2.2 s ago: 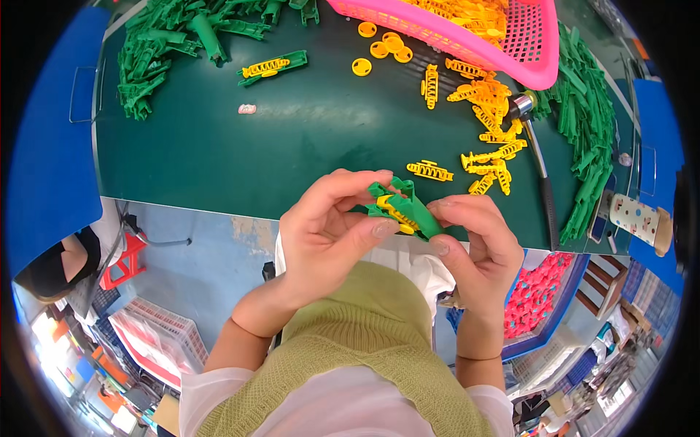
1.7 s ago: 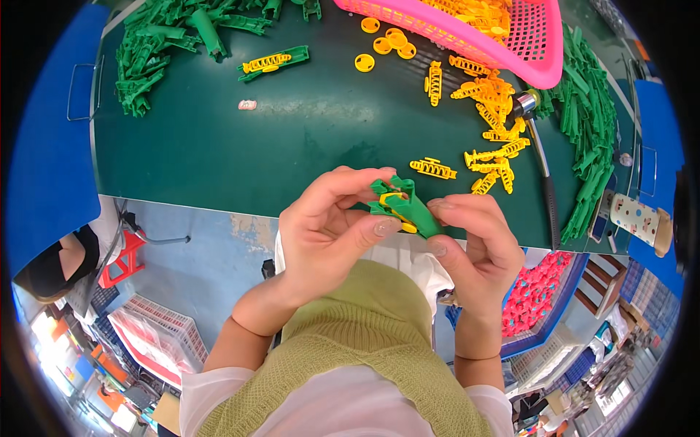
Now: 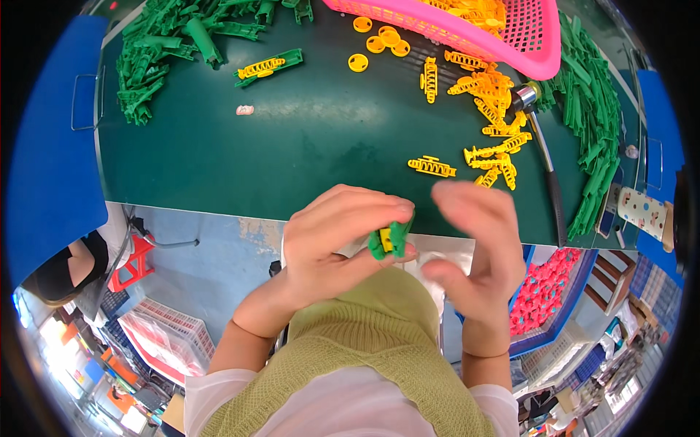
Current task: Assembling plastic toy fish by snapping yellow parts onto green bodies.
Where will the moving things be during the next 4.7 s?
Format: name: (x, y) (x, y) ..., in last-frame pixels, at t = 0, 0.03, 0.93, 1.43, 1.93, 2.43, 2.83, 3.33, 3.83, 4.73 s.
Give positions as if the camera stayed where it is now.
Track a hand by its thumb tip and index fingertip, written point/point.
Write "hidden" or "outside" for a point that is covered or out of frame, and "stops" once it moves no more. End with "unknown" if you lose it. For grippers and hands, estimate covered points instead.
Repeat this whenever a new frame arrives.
green toy body with yellow insert: (389, 239) (392, 245) (402, 250) (392, 238) (386, 239) (397, 248) (386, 250) (403, 256) (370, 226) (362, 216)
left hand: (401, 253)/(403, 217) (397, 249)/(406, 218) (383, 245)/(404, 222) (400, 275)/(403, 218) (390, 246)/(403, 214) (380, 259)/(406, 217) (388, 262)/(406, 218) (380, 268)/(402, 231) (374, 250)/(370, 209) (363, 209)/(361, 189)
right hand: (410, 248)/(427, 203) (408, 252)/(422, 209) (390, 271)/(409, 239) (387, 296)/(412, 238) (399, 270)/(419, 235) (404, 267)/(423, 225) (404, 267)/(417, 224) (400, 270)/(406, 238) (403, 242)/(412, 203) (350, 236)/(353, 205)

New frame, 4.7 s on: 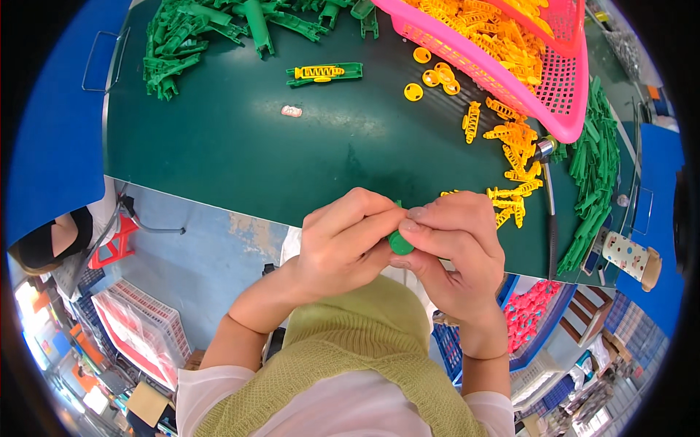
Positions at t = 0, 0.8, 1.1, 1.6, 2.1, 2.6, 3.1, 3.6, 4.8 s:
green toy body with yellow insert: (400, 239) (394, 212) (405, 215) (410, 222) (409, 219) (405, 216) (414, 232) (473, 275) hidden
round yellow cap: (413, 92) (413, 92) (421, 125) (424, 221) (420, 220) (412, 221) (414, 230) (479, 281) hidden
green half shell with yellow spring: (324, 73) (324, 73) (324, 73) (324, 73) (324, 73) (324, 73) (324, 73) (324, 73) (408, 235)
left hand: (396, 232)/(404, 215) (404, 237)/(405, 192) (415, 222)/(416, 171) (399, 218)/(415, 198) (409, 217)/(412, 201) (409, 242)/(424, 208) (404, 252)/(425, 235) (399, 203)/(392, 179) (378, 240)/(378, 192)
right hand: (386, 257)/(401, 231) (423, 120)/(421, 92) (427, 144)/(419, 116) (418, 244)/(418, 210) (398, 246)/(420, 205) (400, 242)/(408, 208) (417, 242)/(393, 204) (498, 295)/(459, 262) (568, 170)/(577, 169)

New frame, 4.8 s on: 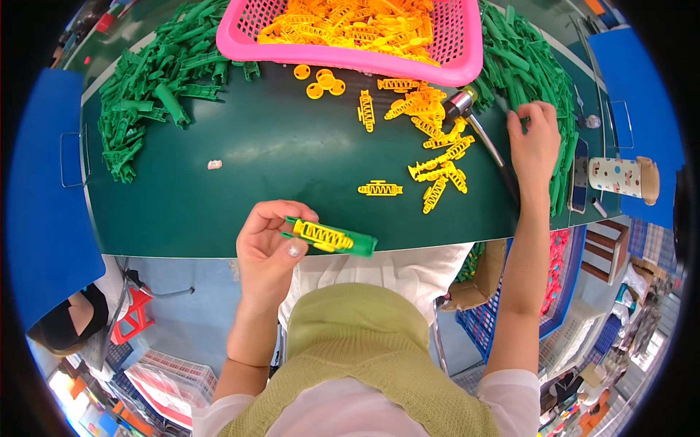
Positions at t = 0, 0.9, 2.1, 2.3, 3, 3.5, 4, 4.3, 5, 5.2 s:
green half shell with yellow spring: (329, 237) (345, 237) (339, 233) (337, 233) (344, 254) (354, 270) (366, 264) (356, 245) (310, 227) (319, 215)
green cover half shell: hidden (362, 217) (352, 222) (351, 222) (351, 249) (366, 269) (370, 262) (357, 238) (310, 227) (320, 215)
left hand: (302, 250)/(292, 208) (341, 252)/(319, 201) (336, 242)/(314, 194) (335, 242)/(310, 192) (363, 278)/(338, 237) (354, 259)/(351, 241) (362, 273)/(358, 244) (353, 264)/(352, 237) (330, 232)/(312, 207) (331, 216)/(318, 194)
right hand: (512, 113)/(521, 107) (389, 255)/(390, 224) (386, 255)/(383, 230) (374, 256)/(375, 227) (364, 263)/(366, 229) (355, 279)/(353, 248) (366, 287)/(368, 248) (372, 259)/(376, 235) (345, 216)/(336, 182) (348, 137)/(334, 115)

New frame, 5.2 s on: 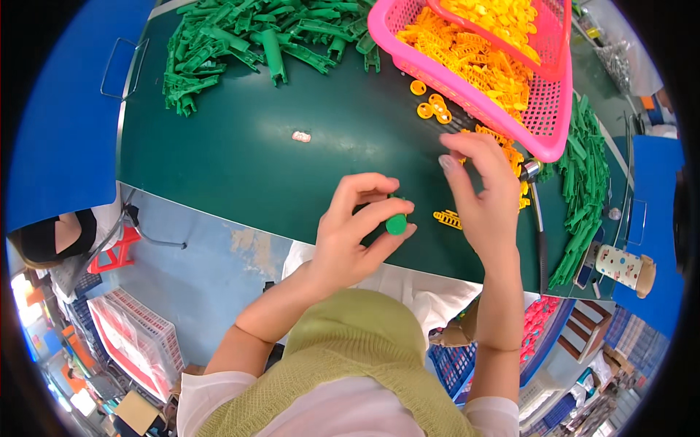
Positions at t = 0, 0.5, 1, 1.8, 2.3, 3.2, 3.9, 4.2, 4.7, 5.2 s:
green half shell with yellow spring: (396, 224) (398, 235) (416, 235) (412, 240) (412, 239) (406, 242) (408, 237) (410, 245) (412, 245) (457, 251)
green cover half shell: (396, 224) (398, 235) (416, 235) (412, 240) (412, 239) (406, 242) (408, 237) (410, 245) (412, 245) (457, 251)
bunch of round yellow caps: (431, 105) (404, 126) (411, 152) stops
round yellow cap: hidden hidden (427, 154) (422, 237) (422, 244) (415, 247) (412, 247) (412, 253) (412, 249) (462, 259)
left hand: (401, 228)/(406, 205) (406, 239)/(409, 216) (413, 246)/(423, 216) (405, 244)/(417, 221) (399, 241)/(414, 222) (400, 243)/(411, 225) (407, 249)/(423, 244) (404, 258)/(420, 249) (410, 266)/(418, 253) (408, 246)/(411, 199)
right hand: (445, 164)/(444, 141) (420, 157)/(404, 134) (435, 158)/(433, 141) (415, 256)/(429, 240) (410, 261)/(423, 232) (405, 264)/(418, 237) (409, 258)/(409, 209) (413, 260)/(394, 210) (421, 252)/(398, 221) (459, 271)/(442, 239)

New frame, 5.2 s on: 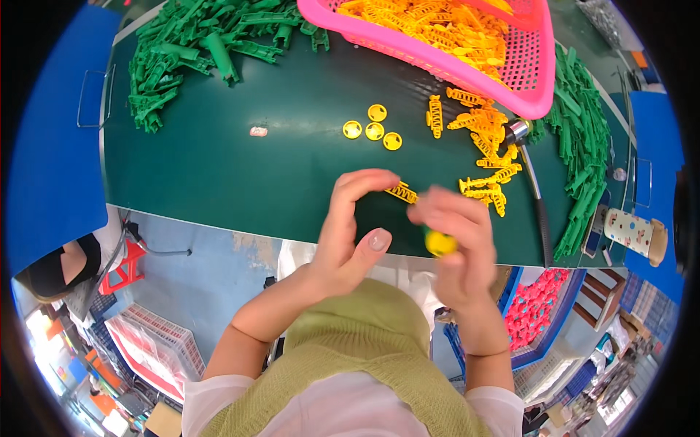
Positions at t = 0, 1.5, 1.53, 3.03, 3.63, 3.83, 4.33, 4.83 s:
pile of green half shells: (201, 42) (201, 42) (201, 42) (240, 45) (236, 56) (232, 56) (240, 59) (208, 78)
left hand: (380, 232)/(380, 180) (301, 80)/(297, 49) (304, 71)/(300, 39) outside (310, 4)/(308, 0) outside outside (177, 22)/(179, 2)
right hand: (436, 258)/(417, 221) (457, 174)/(454, 164) (456, 174)/(453, 164) (465, 180)/(463, 171) stops

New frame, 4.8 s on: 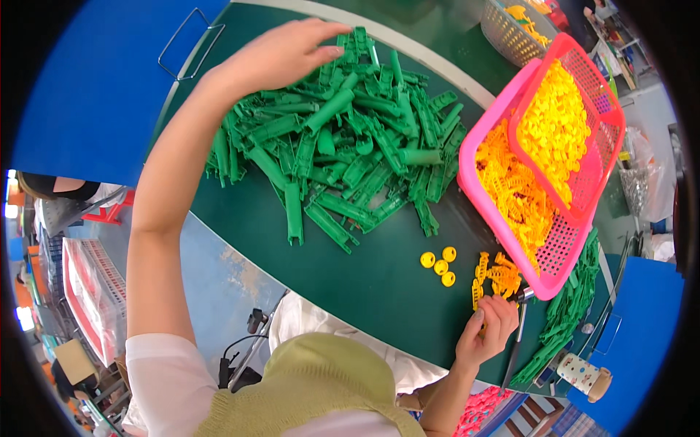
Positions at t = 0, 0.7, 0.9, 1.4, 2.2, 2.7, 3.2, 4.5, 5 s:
pile of green half shells: (334, 131) (349, 158) stops
green half shell: (331, 226) (331, 226) (342, 228) (399, 299) (396, 312) (411, 303) (406, 313) (401, 311) (408, 312)
yellow spring insert: hidden (479, 293) (482, 292) (454, 308) (434, 322) (445, 327) (440, 324) (407, 320) (409, 314)
left hand: (338, 52)/(347, 28) (317, 230)/(317, 227) (344, 234)/(355, 219) (378, 319)/(409, 312) (379, 308)/(397, 298) (399, 337)/(418, 321) (388, 325)/(408, 308) (381, 322)/(399, 318) (385, 317)/(400, 314)
right hand: (481, 311)/(481, 304) (465, 316)/(475, 309) (473, 313)/(486, 302) (449, 322)/(456, 322) (434, 334)/(442, 329) (441, 334)/(448, 314) (438, 340)/(447, 334) (408, 331)/(415, 320) (457, 340)/(469, 328)

